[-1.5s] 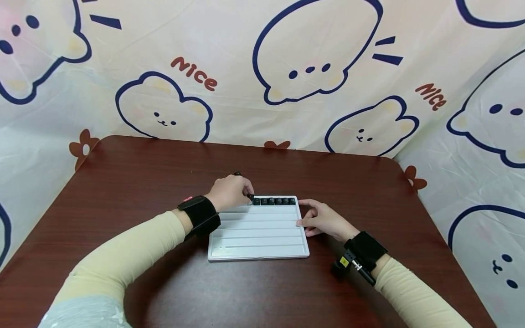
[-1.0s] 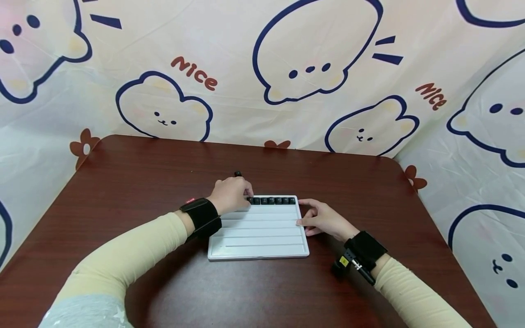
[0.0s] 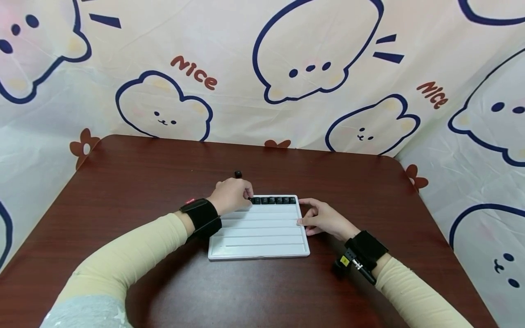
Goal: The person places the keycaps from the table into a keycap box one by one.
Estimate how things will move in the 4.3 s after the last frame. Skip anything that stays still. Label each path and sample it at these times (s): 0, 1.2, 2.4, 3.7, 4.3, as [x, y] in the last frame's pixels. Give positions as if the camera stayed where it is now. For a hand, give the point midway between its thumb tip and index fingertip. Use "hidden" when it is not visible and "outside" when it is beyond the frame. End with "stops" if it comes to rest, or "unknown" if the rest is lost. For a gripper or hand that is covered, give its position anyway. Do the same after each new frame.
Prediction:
left hand: [260, 202] [251, 182] [244, 181] [238, 183] [236, 182]

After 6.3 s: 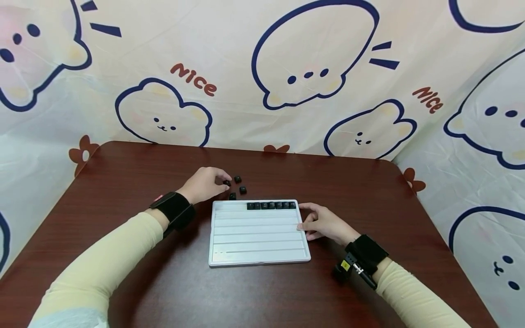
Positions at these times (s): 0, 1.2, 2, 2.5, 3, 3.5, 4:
black keycap: [227, 183] [242, 202] stops
left hand: [238, 184] [252, 204] [253, 208] stops

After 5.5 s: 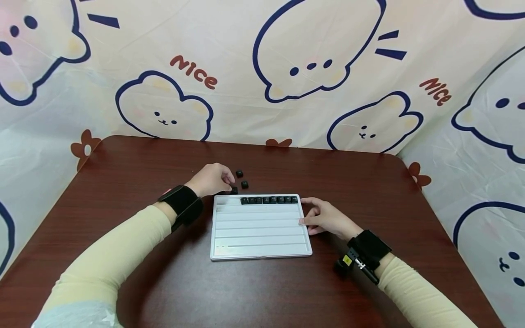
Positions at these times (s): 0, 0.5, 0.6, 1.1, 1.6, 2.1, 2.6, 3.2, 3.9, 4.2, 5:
left hand: [241, 186] [245, 189] [245, 189] [247, 189] [244, 190] [245, 190] [243, 189] [246, 187] [247, 192] [247, 195] [246, 202]

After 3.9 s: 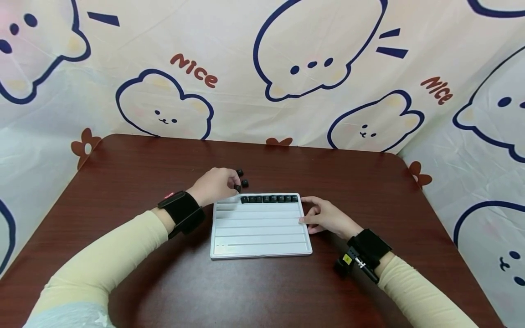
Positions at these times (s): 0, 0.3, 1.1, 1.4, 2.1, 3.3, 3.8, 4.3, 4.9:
black keycap: [238, 188] [238, 191] [238, 198] stops
left hand: [247, 190] [247, 194] [247, 201] [247, 202] [246, 201] [248, 200] [247, 198] [248, 180] [249, 171]

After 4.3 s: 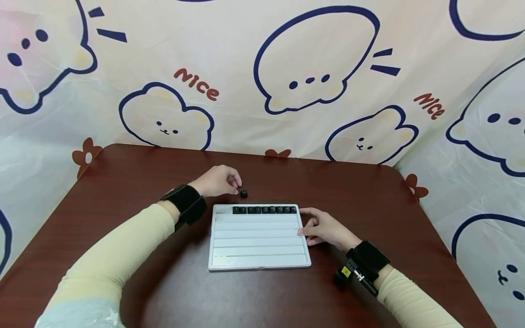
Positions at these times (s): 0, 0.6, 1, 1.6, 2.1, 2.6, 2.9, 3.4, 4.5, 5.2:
black keycap: [239, 182] [239, 182] [239, 182] [239, 182] [237, 183] [233, 183] [231, 182] [227, 185] [226, 204] [229, 207]
left hand: [247, 190] [248, 181] [249, 184] [249, 186] [247, 187] [243, 187] [242, 186] [239, 188] [238, 208] [241, 211]

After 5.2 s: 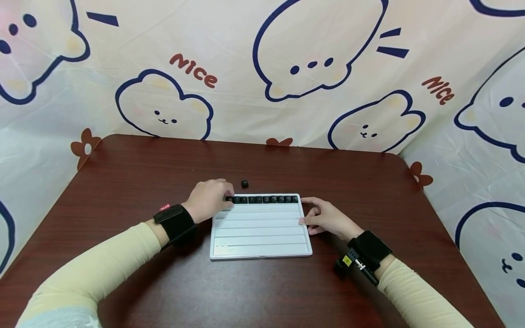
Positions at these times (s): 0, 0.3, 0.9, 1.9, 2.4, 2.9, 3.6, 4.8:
left hand: [242, 202] [242, 203] [239, 202] [240, 198] [248, 183] [253, 179] [253, 182] [256, 187]

